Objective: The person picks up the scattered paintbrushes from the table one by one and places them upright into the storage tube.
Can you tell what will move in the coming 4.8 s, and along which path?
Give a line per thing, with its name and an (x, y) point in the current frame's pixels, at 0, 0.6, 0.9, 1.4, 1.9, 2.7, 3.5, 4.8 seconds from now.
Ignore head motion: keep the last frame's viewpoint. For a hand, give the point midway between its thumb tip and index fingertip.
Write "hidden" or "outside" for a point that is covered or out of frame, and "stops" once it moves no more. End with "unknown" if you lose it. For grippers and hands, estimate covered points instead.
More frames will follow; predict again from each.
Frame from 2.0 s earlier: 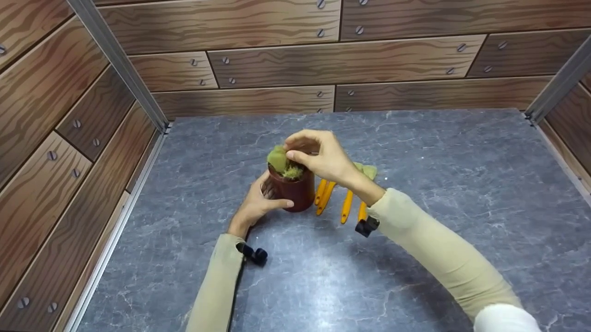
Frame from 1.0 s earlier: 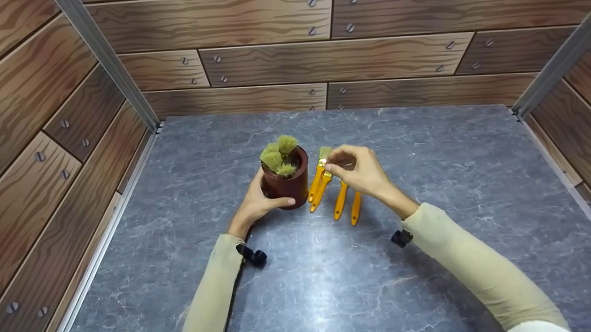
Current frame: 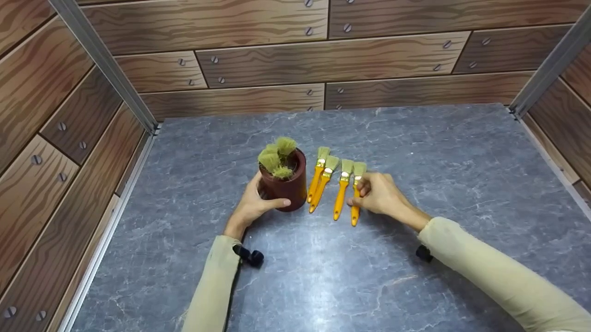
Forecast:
orange-handled paintbrush: (356, 194) (363, 193) (365, 192) (370, 165) (354, 148) (314, 124) (289, 156) hidden
right hand: (360, 201) (370, 202) (371, 201) (375, 181) (358, 164) (320, 143) (300, 145) (331, 177)

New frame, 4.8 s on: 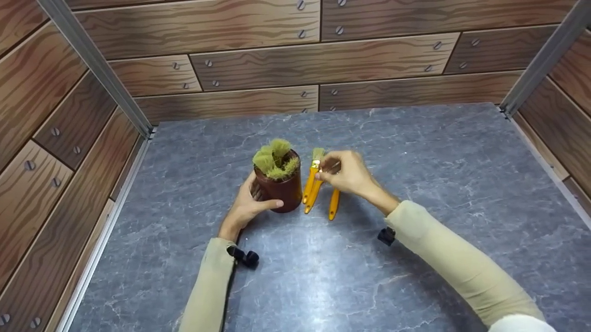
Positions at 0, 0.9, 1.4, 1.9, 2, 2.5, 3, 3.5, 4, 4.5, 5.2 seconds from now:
orange-handled paintbrush: (336, 191) (338, 190) (339, 189) (339, 177) (338, 168) (323, 144) (303, 124) (284, 119) (276, 126) (280, 151) hidden
right hand: (326, 177) (342, 196) (347, 196) (346, 185) (344, 180) (329, 161) (310, 141) (291, 135) (284, 138) (287, 140) (312, 157)

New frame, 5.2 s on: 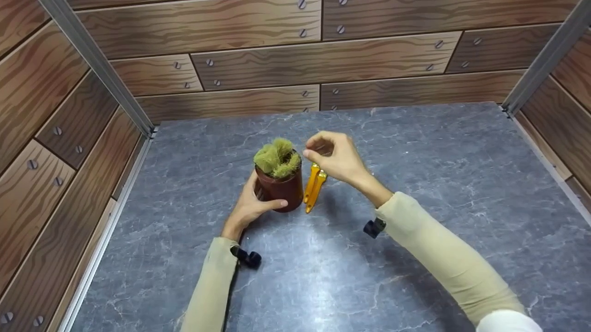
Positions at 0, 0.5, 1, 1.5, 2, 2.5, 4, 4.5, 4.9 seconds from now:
orange-handled paintbrush: (319, 185) (319, 185) (318, 185) (322, 185) (325, 184) (328, 172) (298, 123) (290, 139) (288, 153)
right hand: (313, 157) (324, 182) (326, 190) (328, 191) (332, 190) (335, 178) (306, 134) (299, 145) (300, 144)

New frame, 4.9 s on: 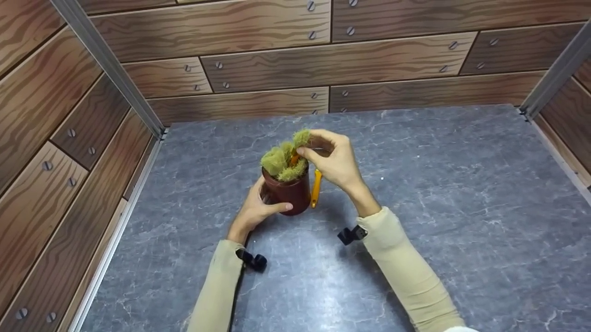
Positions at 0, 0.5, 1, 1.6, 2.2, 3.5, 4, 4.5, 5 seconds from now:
orange-handled paintbrush: (318, 179) (318, 179) (318, 179) (318, 179) (318, 179) (327, 150) (312, 123) (281, 129) (277, 143)
right hand: (308, 148) (303, 155) (307, 153) (327, 166) (325, 187) (335, 163) (319, 141) (292, 147) (288, 154)

